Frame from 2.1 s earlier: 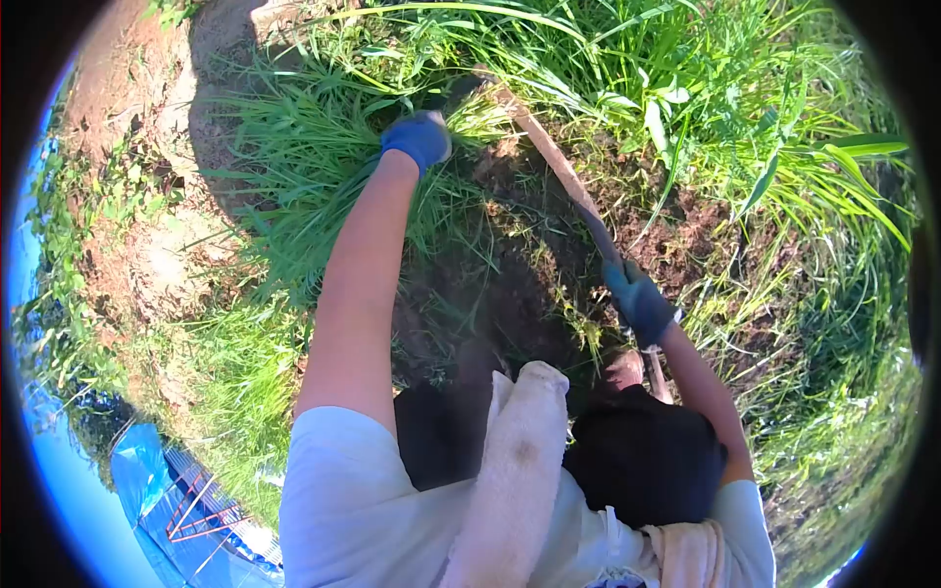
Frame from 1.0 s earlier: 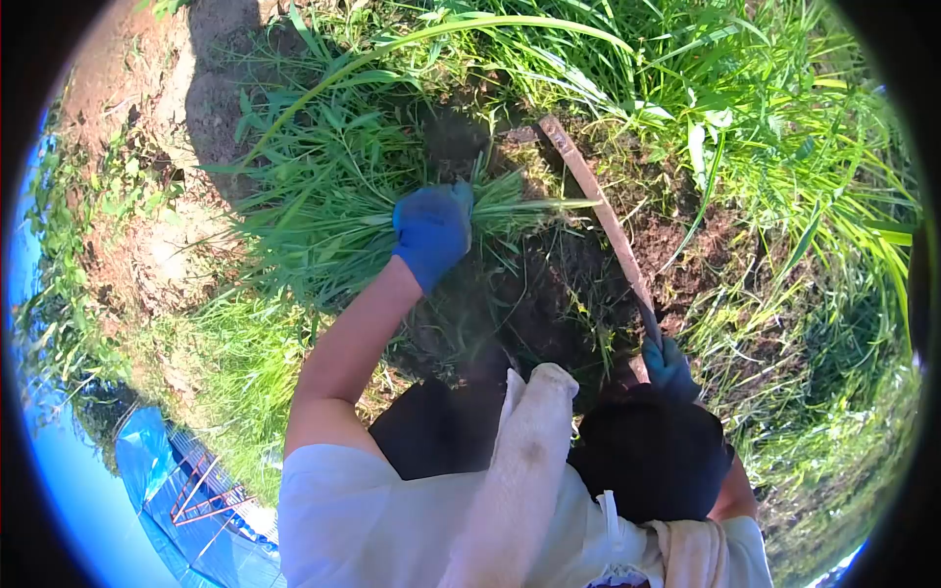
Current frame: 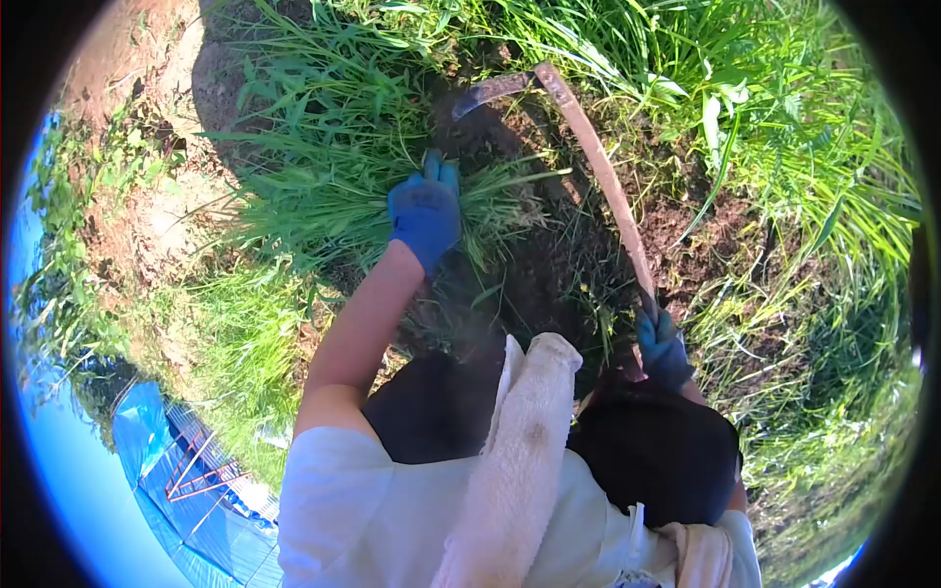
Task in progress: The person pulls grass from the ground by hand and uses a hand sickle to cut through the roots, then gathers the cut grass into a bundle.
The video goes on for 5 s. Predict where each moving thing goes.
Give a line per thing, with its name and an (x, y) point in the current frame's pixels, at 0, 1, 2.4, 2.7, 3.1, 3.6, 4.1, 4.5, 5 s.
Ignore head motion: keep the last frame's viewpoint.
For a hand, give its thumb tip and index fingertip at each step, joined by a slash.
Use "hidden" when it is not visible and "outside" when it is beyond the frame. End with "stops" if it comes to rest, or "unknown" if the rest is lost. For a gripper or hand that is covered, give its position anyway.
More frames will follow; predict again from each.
wooden-handled sickle: (604, 173) (555, 220) (595, 197) (533, 149) (568, 200) (528, 172) (566, 175) (508, 165) (487, 144)
large bundle of long grass: (385, 203) (395, 223) (394, 220) (358, 180) (364, 195) (350, 202) (382, 247) (336, 202) (332, 210)
left hand: (446, 192)/(445, 180) (435, 222)/(427, 203) (448, 196)/(450, 191) (408, 152)/(406, 141) (418, 180)/(417, 175) (397, 181)/(395, 170) (429, 218)/(430, 206) (374, 182)/(371, 167) (366, 187)/(361, 173)
right hand: (641, 323)/(649, 320) (626, 326)/(642, 326) (655, 331)/(663, 329) (604, 268)/(618, 259) (645, 316)/(656, 310) (613, 281)/(623, 273) (639, 307)/(650, 303) (589, 275)/(601, 263) (580, 257)/(591, 247)

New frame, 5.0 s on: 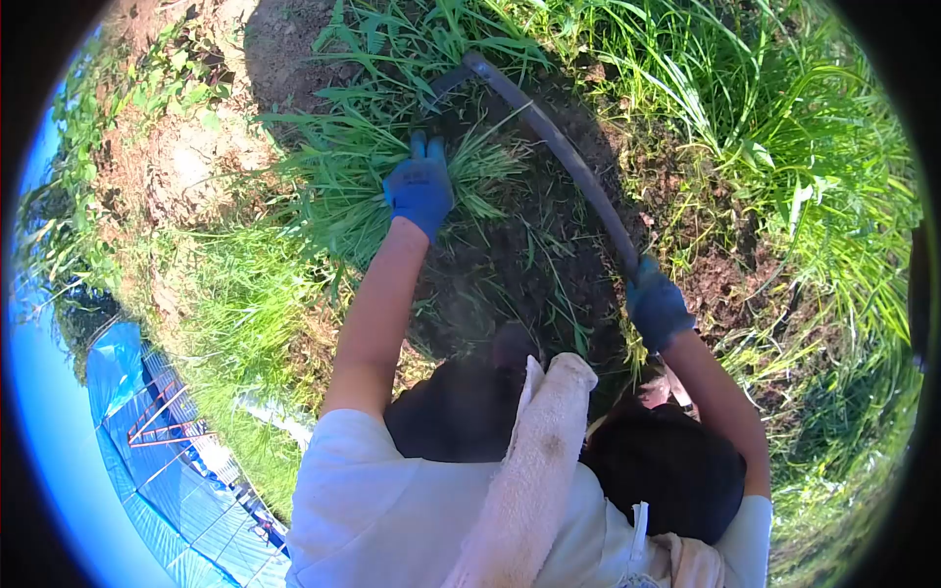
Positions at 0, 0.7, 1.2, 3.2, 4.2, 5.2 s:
wooden-handled sickle: (568, 156) (571, 153) (575, 197) (574, 182) (615, 196) (601, 193)
large bundle of long grass: (390, 184) (380, 196) (377, 204) (856, 393) hidden hidden
left hand: (433, 168)/(430, 153) (415, 178)/(408, 168) (418, 189)/(414, 180) (494, 162)/(497, 153) (462, 154)/(456, 148) (480, 195)/(483, 187)
right hand: (634, 286)/(645, 278) (647, 295)/(657, 288) (661, 316)/(668, 309) (859, 425)/(874, 399) (695, 300)/(715, 289) (692, 293)/(711, 284)

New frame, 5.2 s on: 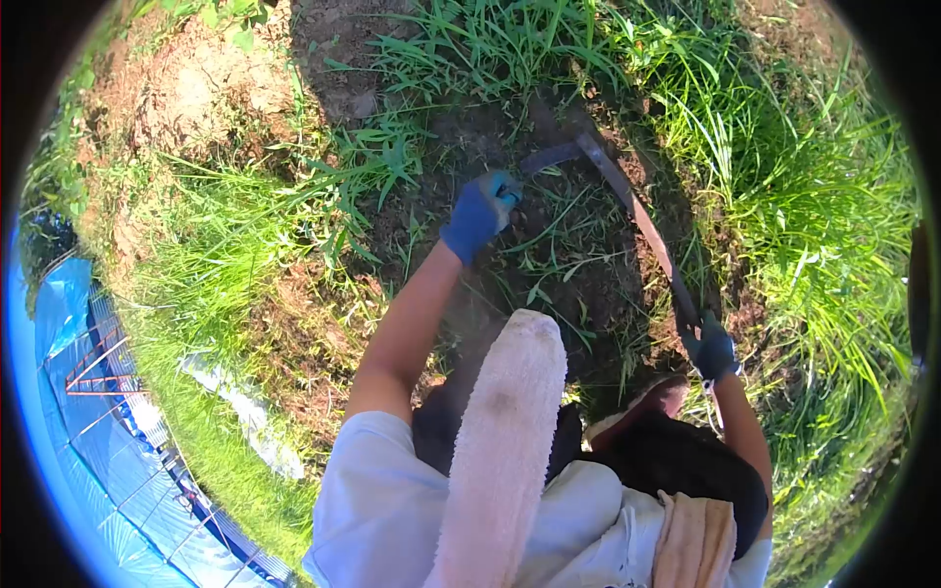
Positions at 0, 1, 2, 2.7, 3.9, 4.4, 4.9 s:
left hand: (509, 189)/(512, 182) (404, 106)/(380, 101) (366, 115)/(374, 111) (417, 121)/(404, 110) (478, 207)/(472, 183) (417, 160)/(410, 160) (401, 101)/(403, 90)

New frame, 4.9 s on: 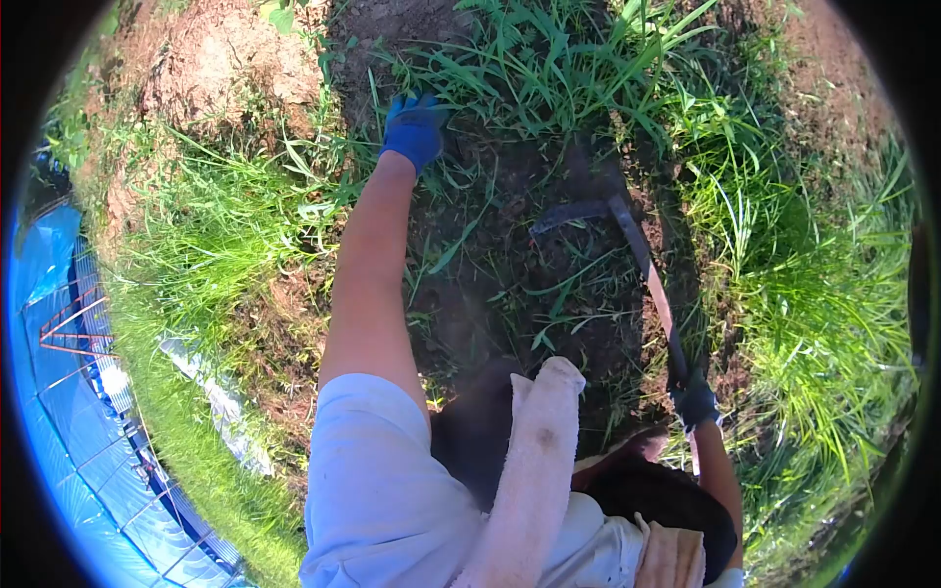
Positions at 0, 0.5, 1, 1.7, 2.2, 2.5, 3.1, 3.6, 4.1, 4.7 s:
wooden-handled sickle: (651, 279) (654, 282) (663, 285) (726, 305) (724, 312) (717, 309) (725, 318) (723, 308) (722, 307) (720, 315)
small bunch of leafy weeds: hidden hidden hidden hidden hidden hidden hidden (616, 96) (616, 96) (615, 209)
left hand: (436, 120)/(440, 109) (527, 185)/(540, 156) (493, 117)/(478, 100) (537, 141)/(538, 125) (536, 129)/(536, 128) (551, 310)/(552, 298) (511, 140)/(505, 130) (573, 143)/(554, 104) (588, 128)/(565, 108) (587, 211)/(592, 193)
right hand: (674, 375)/(690, 370) (672, 379)/(691, 367) (676, 381)/(692, 369) (668, 414)/(667, 414) (666, 412)/(666, 409) (664, 418)/(666, 413) (667, 412)/(668, 407) (666, 410)/(667, 410) (666, 413)/(666, 415) (663, 418)/(664, 418)

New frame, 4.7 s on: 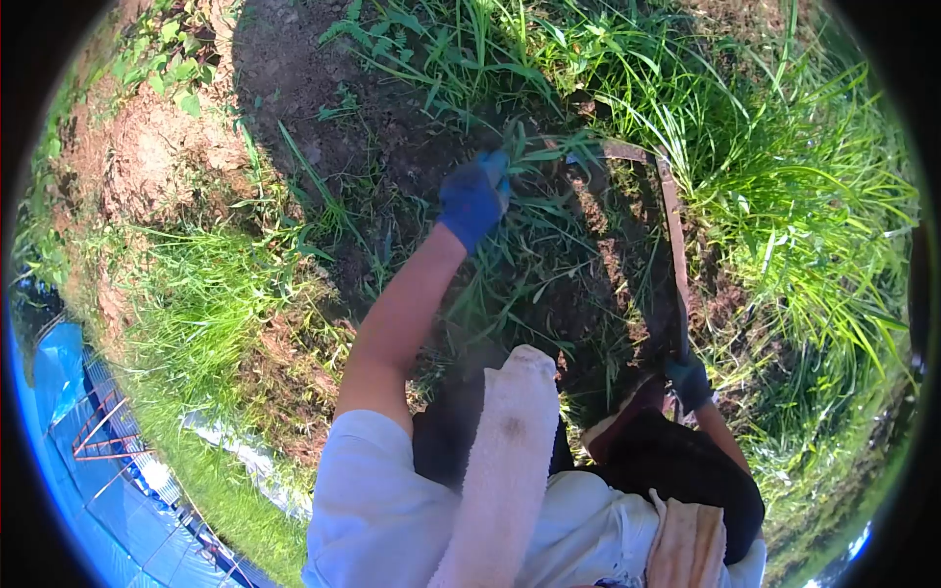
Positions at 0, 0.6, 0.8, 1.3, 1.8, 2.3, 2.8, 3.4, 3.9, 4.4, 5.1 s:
wooden-handled sickle: (676, 235) (673, 236) (675, 239) (672, 237) (671, 239) (656, 289) (634, 297) (645, 306) stops
small bunch of leafy weeds: (515, 165) (465, 202) (568, 246) (487, 173) (487, 173) (487, 173) (494, 149) (684, 306) (808, 425) hidden hidden
left hand: (505, 177)/(504, 159) (464, 134)/(462, 138) (552, 262)/(557, 246) (477, 123)/(468, 116) (476, 100)/(467, 89) (445, 99)/(449, 99) (472, 109)/(467, 99) (705, 315)/(713, 315) (529, 82)/(522, 56) (605, 121)/(601, 124) (512, 208)/(507, 194)
right hand: (665, 360)/(668, 361) (668, 355)/(669, 356) (663, 355)/(665, 351) (667, 355)/(667, 351) (668, 354)/(670, 356) (684, 393)/(690, 394) (671, 386)/(682, 387) (674, 332)/(688, 288) (808, 432)/(823, 424) (722, 384)/(725, 378) (699, 227)/(697, 230)

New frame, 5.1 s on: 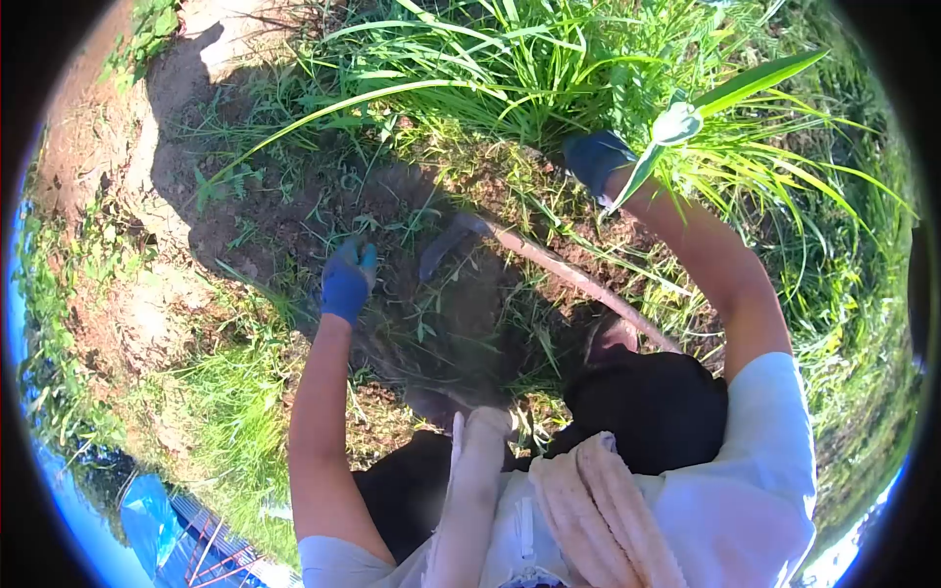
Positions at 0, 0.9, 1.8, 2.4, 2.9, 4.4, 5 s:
left hand: (367, 250)/(362, 240) (362, 271)/(341, 262) stops
right hand: (570, 158)/(572, 160) (550, 139)/(548, 136) (547, 107)/(558, 108) (779, 295)/(782, 285) (544, 147)/(570, 129) (608, 168)/(619, 162) (644, 165)/(633, 141)

